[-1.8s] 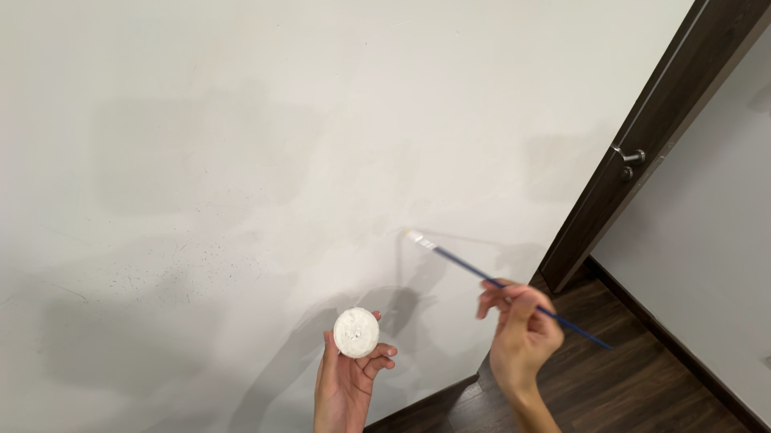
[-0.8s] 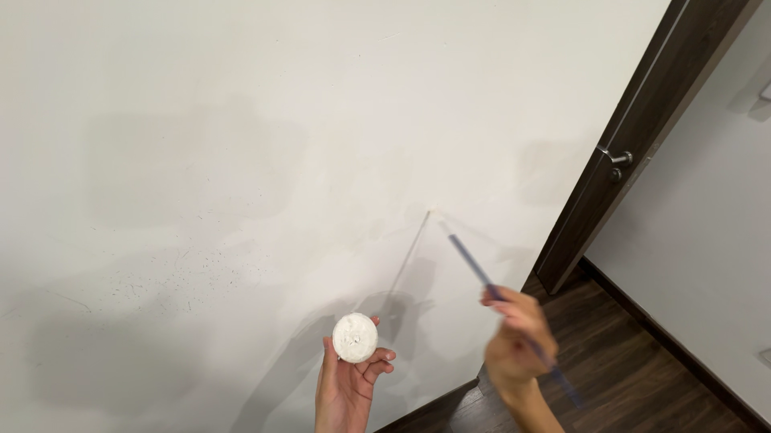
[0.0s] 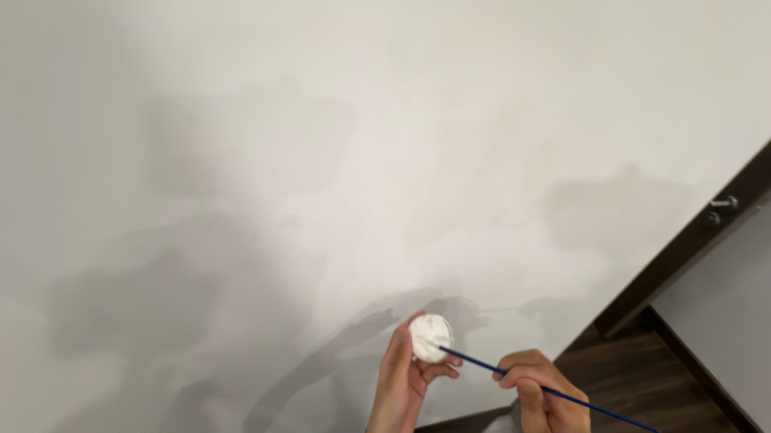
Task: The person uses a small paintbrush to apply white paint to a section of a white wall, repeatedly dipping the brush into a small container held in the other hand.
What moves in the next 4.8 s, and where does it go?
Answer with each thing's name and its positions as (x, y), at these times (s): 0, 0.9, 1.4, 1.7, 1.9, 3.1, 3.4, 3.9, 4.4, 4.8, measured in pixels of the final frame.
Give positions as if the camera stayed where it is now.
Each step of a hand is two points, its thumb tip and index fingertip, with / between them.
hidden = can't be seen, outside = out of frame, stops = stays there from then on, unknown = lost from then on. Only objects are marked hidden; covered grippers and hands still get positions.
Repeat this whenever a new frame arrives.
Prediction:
small round container of white paint: (430, 338) (425, 335) (417, 322) (402, 313) (399, 309) (405, 340) (411, 341) stops
thin blue paintbrush: (530, 384) (475, 340) (426, 322) (408, 335) (409, 327) (498, 370) (504, 389) (526, 391) (549, 390) (543, 398)
left hand: (401, 332)/(425, 314) (393, 325)/(425, 315) (391, 325)/(408, 308) (382, 325)/(391, 308) (380, 321)/(388, 305) (370, 322)/(416, 309) (376, 323)/(417, 311) (383, 328)/(414, 309) (383, 326)/(418, 314) (384, 327)/(419, 315)
right hand: (524, 378)/(510, 381) (498, 324)/(493, 333) (424, 306)/(422, 316) (393, 316)/(391, 327) (387, 319)/(383, 329) (484, 380)/(476, 373) (492, 392)/(482, 387) (508, 385)/(496, 378) (520, 382)/(509, 375) (512, 390)/(503, 380)

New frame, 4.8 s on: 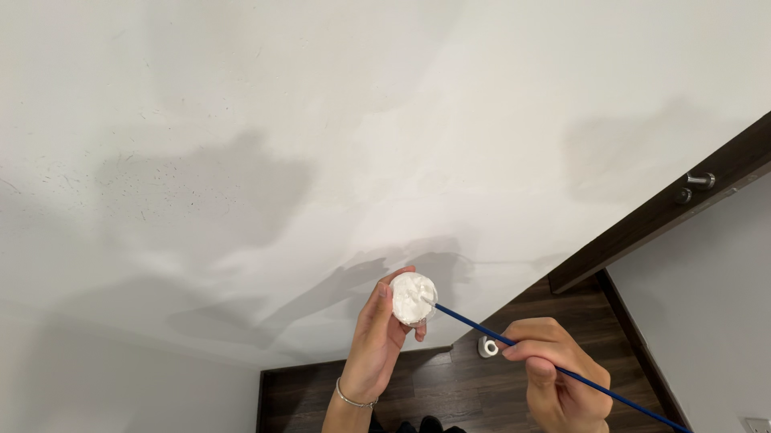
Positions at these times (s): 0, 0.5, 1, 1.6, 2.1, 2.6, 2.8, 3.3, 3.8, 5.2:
small round container of white paint: (413, 297) (408, 285) (412, 285) (417, 286) (422, 285) (414, 285) (407, 287) (402, 291) stops
thin blue paintbrush: (552, 364) (554, 359) (543, 364) (551, 351) (529, 330) (551, 341) (543, 318) (493, 326) (500, 320) (485, 324)
left hand: (384, 282)/(419, 271) (377, 275)/(415, 265) (381, 275)/(416, 262) (387, 277)/(420, 267) (388, 281)/(422, 264) (383, 280)/(414, 265) (376, 281)/(411, 267) (370, 285)/(405, 269) stops
right hand: (521, 355)/(509, 343) (532, 352)/(516, 336) (520, 356)/(504, 341) (540, 346)/(519, 330) (538, 323)/(517, 319) (551, 337)/(528, 326) (540, 334)/(532, 308) (488, 333)/(489, 318) (491, 330)/(492, 318) (471, 331)/(476, 317)

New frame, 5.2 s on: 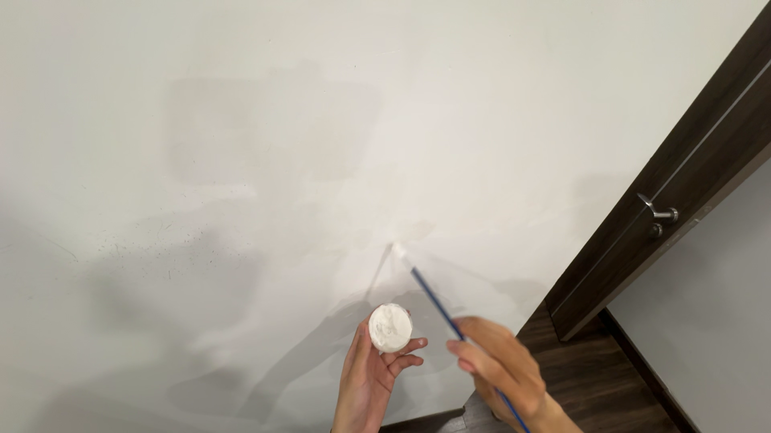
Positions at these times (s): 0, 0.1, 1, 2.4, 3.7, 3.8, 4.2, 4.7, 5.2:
thin blue paintbrush: (465, 340) (464, 330) (515, 287) (470, 337) (498, 324) (496, 319) (475, 325) (522, 312) (485, 317)
right hand: (455, 349)/(455, 334) (449, 349)/(448, 333) (523, 286)/(502, 280) (465, 342)/(464, 329) (486, 329)/(489, 319) (485, 329)/(483, 322) (464, 335)/(468, 322) (511, 305)/(498, 298) (480, 330)/(482, 322)

